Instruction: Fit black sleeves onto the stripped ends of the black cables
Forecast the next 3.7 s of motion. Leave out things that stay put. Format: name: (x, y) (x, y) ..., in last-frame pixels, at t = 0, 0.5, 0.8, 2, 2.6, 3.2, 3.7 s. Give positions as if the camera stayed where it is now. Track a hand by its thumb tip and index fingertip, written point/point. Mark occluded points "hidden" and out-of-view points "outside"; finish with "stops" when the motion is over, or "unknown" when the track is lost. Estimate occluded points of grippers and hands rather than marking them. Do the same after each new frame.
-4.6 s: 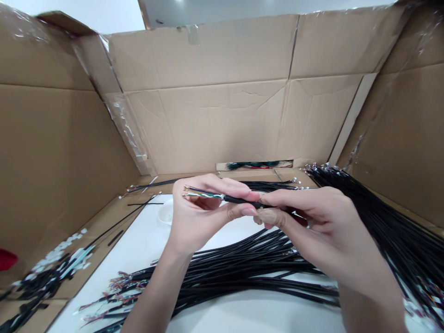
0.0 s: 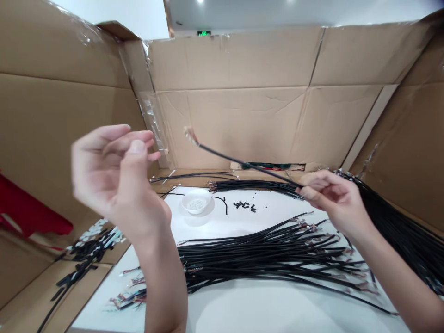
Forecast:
black cable with stripped ends: (288, 180) (298, 193) (305, 201) (334, 201) (329, 210) (330, 200) (332, 211)
left hand: (146, 143)/(138, 128) (247, 162)/(237, 165) (299, 197)/(290, 195) (288, 194)/(308, 193) (290, 198)/(304, 200) (287, 189)/(295, 191) (293, 206)/(301, 202)
right hand: (300, 191)/(301, 187) (312, 204)/(306, 196) (300, 212)/(295, 198) (292, 203)/(296, 200) (290, 210)/(298, 211) (296, 198)/(293, 191) (308, 205)/(300, 210)

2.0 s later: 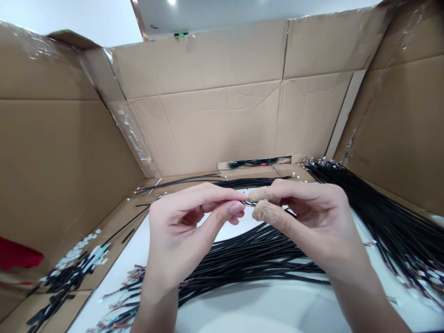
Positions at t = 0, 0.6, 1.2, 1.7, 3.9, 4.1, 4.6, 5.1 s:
black cable with stripped ends: (283, 207) (281, 217) (283, 204) (286, 217) hidden (360, 192) (344, 196) (328, 201)
left hand: (242, 203)/(253, 204) (246, 207)/(251, 211) (244, 197)/(248, 200) (251, 214)/(253, 212) (245, 190)/(244, 189) unknown
right hand: (247, 212)/(243, 212) (249, 219)/(252, 221) (257, 204)/(244, 201) (269, 210)/(254, 219) unknown

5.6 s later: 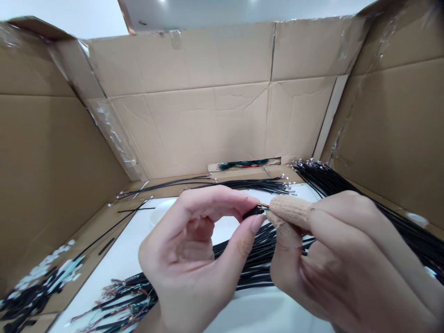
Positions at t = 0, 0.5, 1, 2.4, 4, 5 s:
black cable with stripped ends: (307, 235) (297, 239) (292, 222) (298, 213) (292, 207) (304, 227)
short black sleeve: (253, 212) (244, 215) (239, 214) (248, 218) hidden (243, 218)
left hand: (254, 216)/(252, 204) (251, 212)/(238, 202) (239, 214)/(223, 210) (242, 221)/(261, 208) (265, 246)/(253, 216) (261, 224)/(247, 212)
right hand: (274, 216)/(258, 226) (269, 235)/(254, 226) (275, 224)/(254, 239) (268, 206)/(266, 227) (256, 209)/(261, 225) (282, 217)/(263, 227)

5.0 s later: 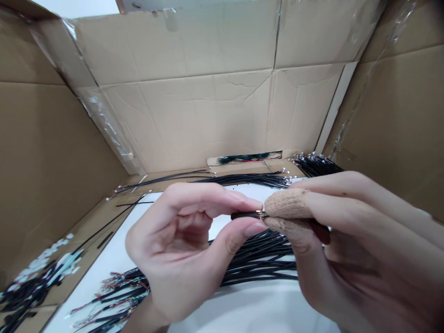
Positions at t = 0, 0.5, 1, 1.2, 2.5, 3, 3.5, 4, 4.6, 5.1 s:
black cable with stripped ends: (318, 227) (319, 225) (320, 234) (329, 242) (295, 211) (292, 219) (300, 221) (290, 222) (270, 216) (267, 205)
short black sleeve: (245, 216) (255, 218) (252, 213) (251, 213) (249, 210) (249, 212) (256, 215) (249, 211) (233, 202) (239, 203)
left hand: (265, 222)/(250, 209) (258, 220)/(256, 200) (260, 219)/(253, 205) (257, 220)/(246, 209) (251, 209)/(242, 218) (250, 207)/(236, 228) (238, 216)/(241, 231) (252, 218)/(224, 197) (238, 204)/(198, 166) (257, 215)/(217, 160)
right hand: (288, 214)/(269, 227) (295, 221)/(275, 239) (287, 225)/(278, 238) unknown

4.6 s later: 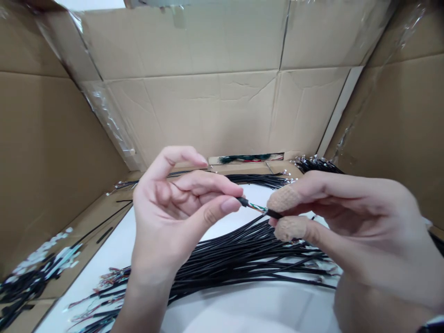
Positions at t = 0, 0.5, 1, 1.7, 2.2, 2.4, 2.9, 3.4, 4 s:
black cable with stripped ends: (279, 216) (276, 205) (269, 208) (282, 206) (284, 203) (289, 200) (311, 191) (326, 195) (329, 213)
short black sleeve: (242, 201) (249, 202) (255, 202) hidden hidden hidden hidden hidden hidden
left hand: (247, 203)/(208, 163) (266, 215)/(228, 157) (243, 191)/(224, 165) (254, 196)/(221, 181) (236, 179)/(225, 172) (223, 170)/(214, 171) unknown
right hand: (266, 220)/(274, 218) (263, 208)/(266, 211) (251, 214)/(253, 189) (258, 203)/(254, 208) (262, 204)/(257, 211) (264, 199)/(263, 209) (287, 197)/(290, 206) (294, 193)/(297, 205) (296, 206)/(295, 220)

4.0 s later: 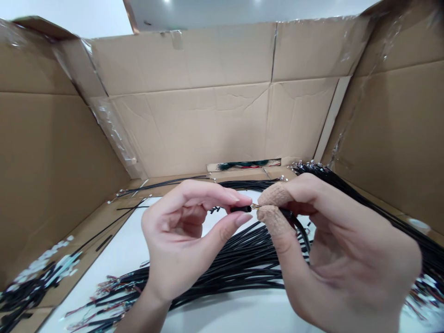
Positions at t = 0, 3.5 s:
short black sleeve: (241, 209) (205, 233)
left hand: (249, 211)/(240, 202) (223, 227)/(170, 232)

